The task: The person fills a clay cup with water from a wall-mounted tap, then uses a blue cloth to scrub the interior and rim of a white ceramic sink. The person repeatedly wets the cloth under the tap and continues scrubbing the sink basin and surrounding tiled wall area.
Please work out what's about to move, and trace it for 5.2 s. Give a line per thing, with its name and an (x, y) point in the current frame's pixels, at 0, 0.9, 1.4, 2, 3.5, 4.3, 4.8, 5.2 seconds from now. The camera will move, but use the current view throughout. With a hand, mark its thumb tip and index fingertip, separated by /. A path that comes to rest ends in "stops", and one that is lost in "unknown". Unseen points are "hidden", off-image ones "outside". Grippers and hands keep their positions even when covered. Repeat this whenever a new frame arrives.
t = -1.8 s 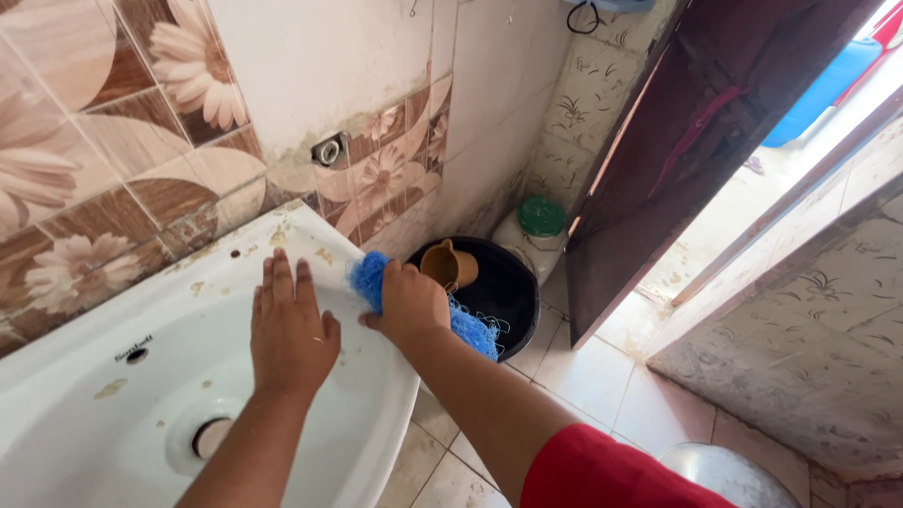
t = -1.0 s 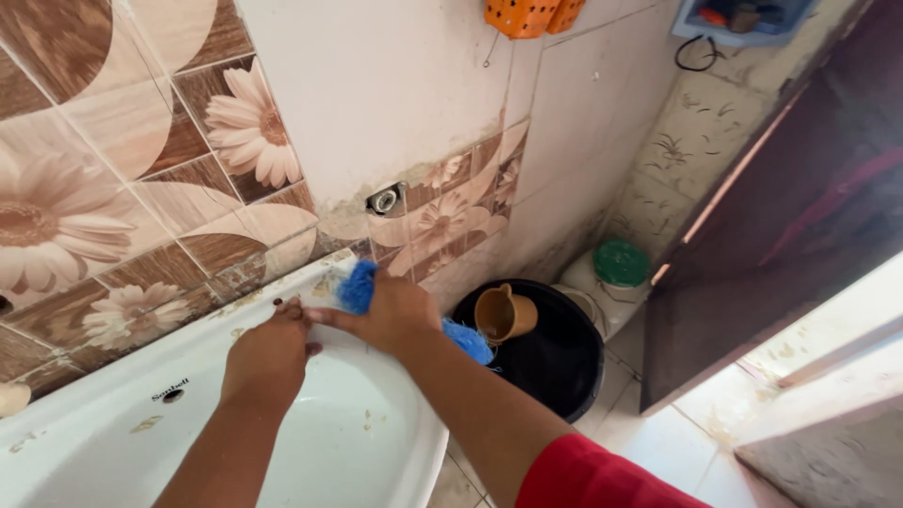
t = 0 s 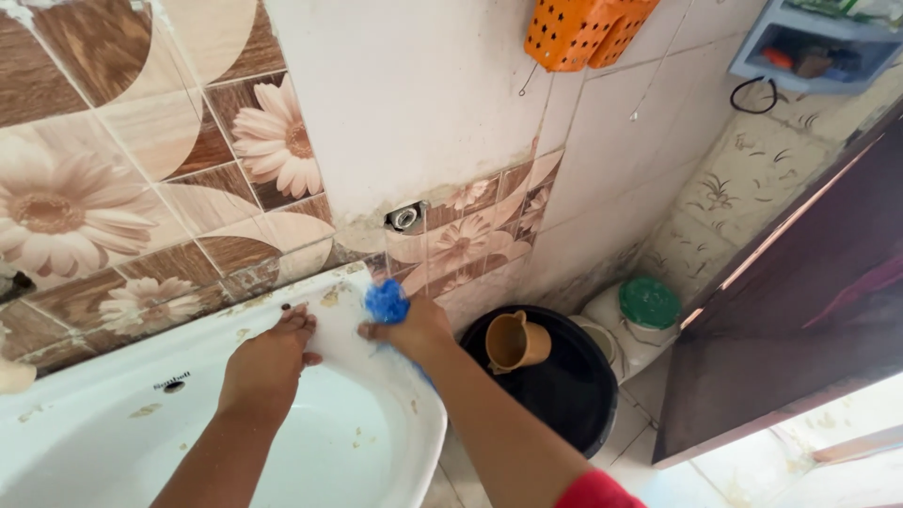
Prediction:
blue mesh scrubbing cloth: (391, 306) (402, 312) (385, 320) (401, 323) (291, 420) (332, 416) outside (255, 455)
left hand: (299, 358)/(311, 323) (309, 360)/(310, 319) (206, 389)/(205, 355) (205, 404)/(207, 358) outside outside outside outside
right hand: (363, 333)/(390, 321) (321, 297)/(362, 265) (327, 319)/(333, 282) (334, 330)/(349, 292) (235, 442)/(247, 385) (286, 447)/(285, 407) outside/(125, 491) (242, 415)/(242, 399)

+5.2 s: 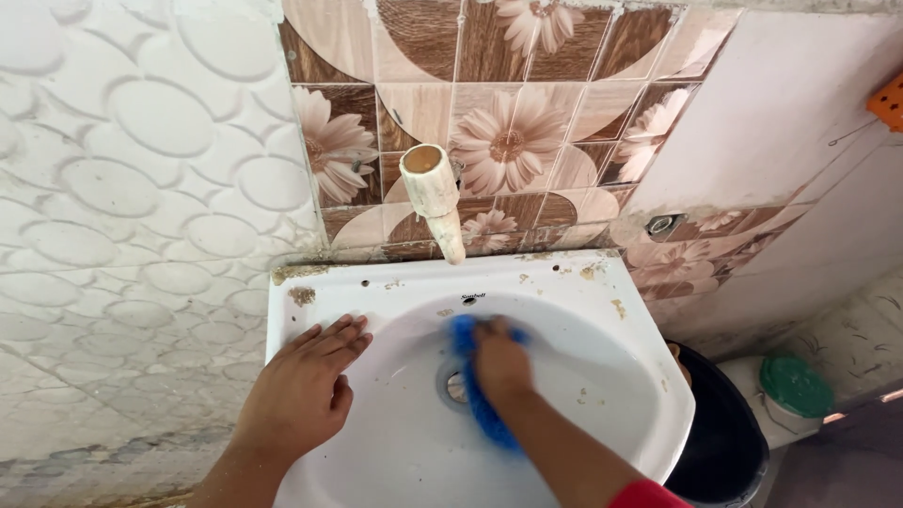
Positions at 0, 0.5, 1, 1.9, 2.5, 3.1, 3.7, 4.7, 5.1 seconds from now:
blue mesh scrubbing cloth: (483, 381) (400, 433) (420, 423) (484, 417) (500, 412) (506, 419) (538, 418) (546, 354) (451, 428)
right hand: (483, 346)/(477, 334) (393, 433)/(392, 412) (407, 420)/(414, 378) (440, 418)/(440, 392) (459, 410)/(445, 386) (453, 421)/(451, 400) (467, 421)/(465, 401) (498, 397)/(472, 398) (444, 385)/(460, 374)

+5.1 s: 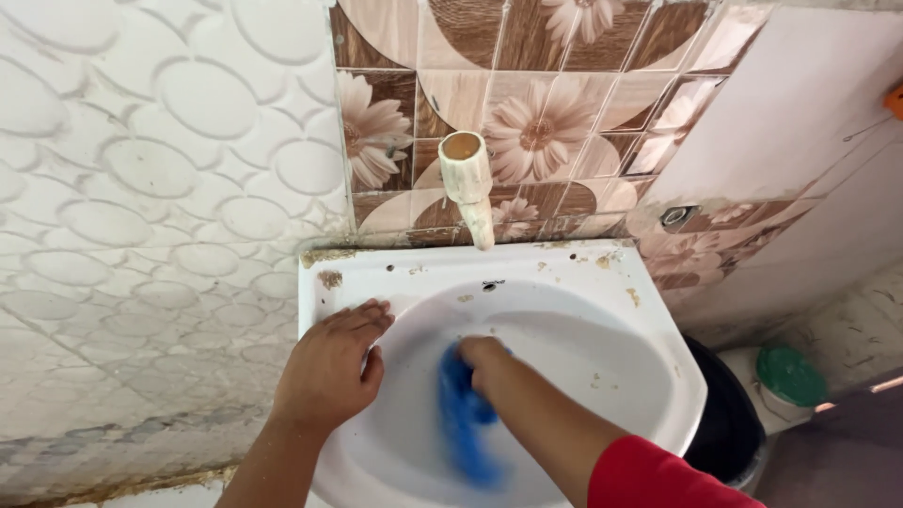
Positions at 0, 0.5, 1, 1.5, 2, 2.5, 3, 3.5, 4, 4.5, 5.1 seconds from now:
blue mesh scrubbing cloth: (464, 412) (520, 432) (445, 438) (540, 422) (546, 409) (548, 413) (466, 432) (530, 352) (715, 339) (642, 316) (633, 405)
left hand: (370, 351)/(385, 323) (367, 355)/(383, 324) (370, 353)/(389, 319) (367, 352)/(386, 321) (362, 353)/(382, 322) (370, 349)/(387, 321) (372, 340)/(384, 320) (513, 271)/(484, 244) (573, 207)/(562, 212) (574, 243)/(540, 233) (661, 330)/(652, 324)
right hand: (458, 370)/(473, 360) (508, 422)/(485, 397) (423, 483)/(418, 402) (513, 455)/(510, 383) (518, 442)/(517, 372) (517, 441)/(527, 369) (447, 405)/(388, 361) (520, 256)/(504, 232) (665, 245)/(597, 249) (664, 306)/(647, 285) (701, 378)/(694, 377)

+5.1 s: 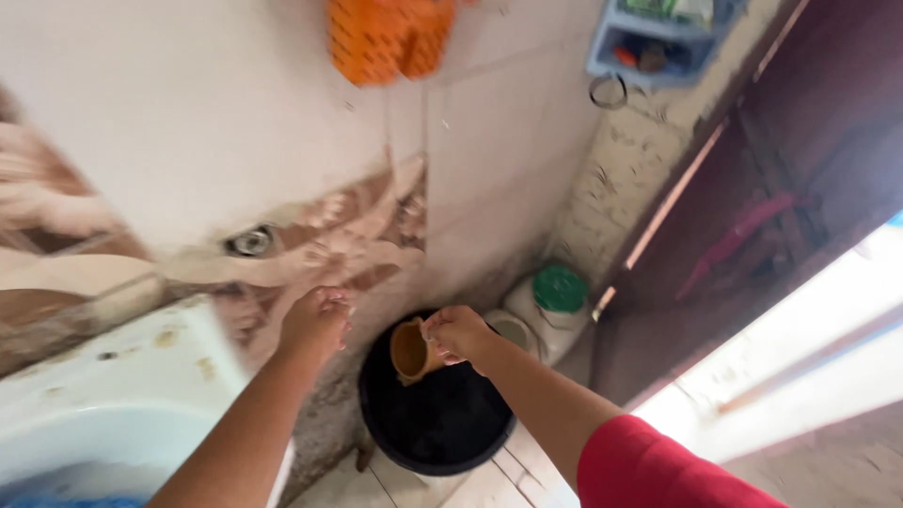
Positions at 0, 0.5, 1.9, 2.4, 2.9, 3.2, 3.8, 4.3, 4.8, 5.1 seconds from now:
blue mesh scrubbing cloth: (78, 501) (78, 501) (78, 501) outside outside outside outside hidden hidden hidden
left hand: (351, 304)/(350, 299) (394, 350)/(395, 347) (167, 331)/(172, 325) (56, 391)/(80, 395) outside/(11, 351) outside outside outside outside outside
right hand: (428, 332)/(426, 333) (485, 382)/(483, 384) (130, 313)/(121, 329) (138, 485)/(100, 413) outside outside (146, 310)/(154, 236) outside outside outside

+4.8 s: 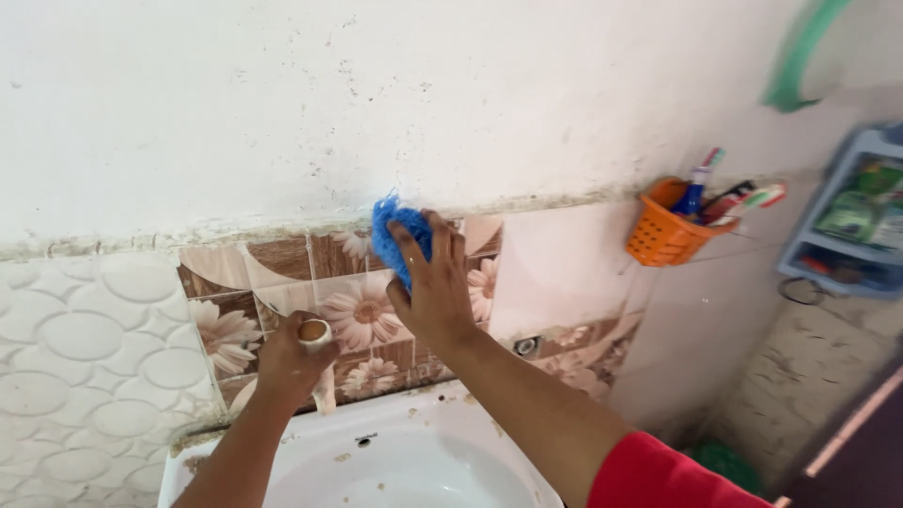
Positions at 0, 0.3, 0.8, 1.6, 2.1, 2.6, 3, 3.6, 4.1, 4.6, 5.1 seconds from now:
blue mesh scrubbing cloth: (402, 247) (393, 265) (363, 307) (334, 318) (333, 327) (298, 324) (296, 310) (302, 316) (321, 342) (331, 349) (312, 351)
left hand: (339, 343)/(319, 322) (345, 347)/(334, 332) (338, 356)/(323, 321) (336, 357)/(325, 334) (336, 363)/(330, 336) (339, 365)/(329, 342) (341, 374)/(325, 355) (348, 367)/(326, 344) (327, 380)/(309, 346) (337, 373)/(317, 345) (347, 378)/(311, 336)
right hand: (398, 278)/(394, 222) (356, 312)/(336, 272) (323, 368)/(295, 329) (300, 333)/(304, 314) (309, 325)/(317, 306) (287, 350)/(299, 317) (290, 348)/(307, 306) (306, 362)/(315, 314) (307, 344)/(335, 304) (318, 337)/(331, 319) (302, 346)/(318, 309)

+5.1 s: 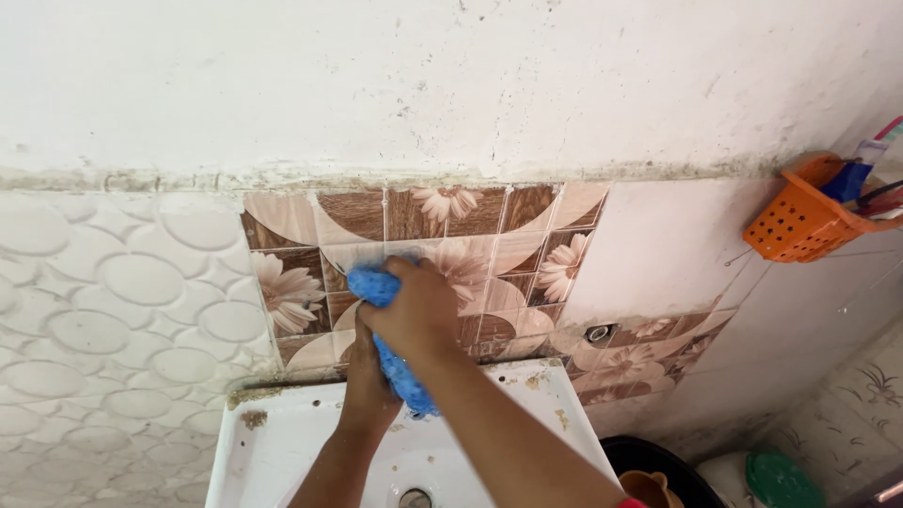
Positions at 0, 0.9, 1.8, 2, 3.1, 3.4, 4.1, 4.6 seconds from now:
blue mesh scrubbing cloth: (391, 336) (460, 361) (415, 407) (417, 378) (403, 407) (404, 396) (408, 388) (408, 396)
left hand: (413, 349)/(377, 300) (415, 345)/(379, 304) (391, 289)/(384, 291) (389, 293)/(383, 299) (390, 292)/(386, 295) (386, 293)/(379, 299) stops
right hand: (368, 312)/(386, 271) (455, 308)/(457, 298) (410, 367)/(411, 345) (407, 343)/(408, 324) (403, 363)/(406, 348) (403, 354)/(405, 337) (405, 348)/(414, 317) (405, 353)/(407, 336)

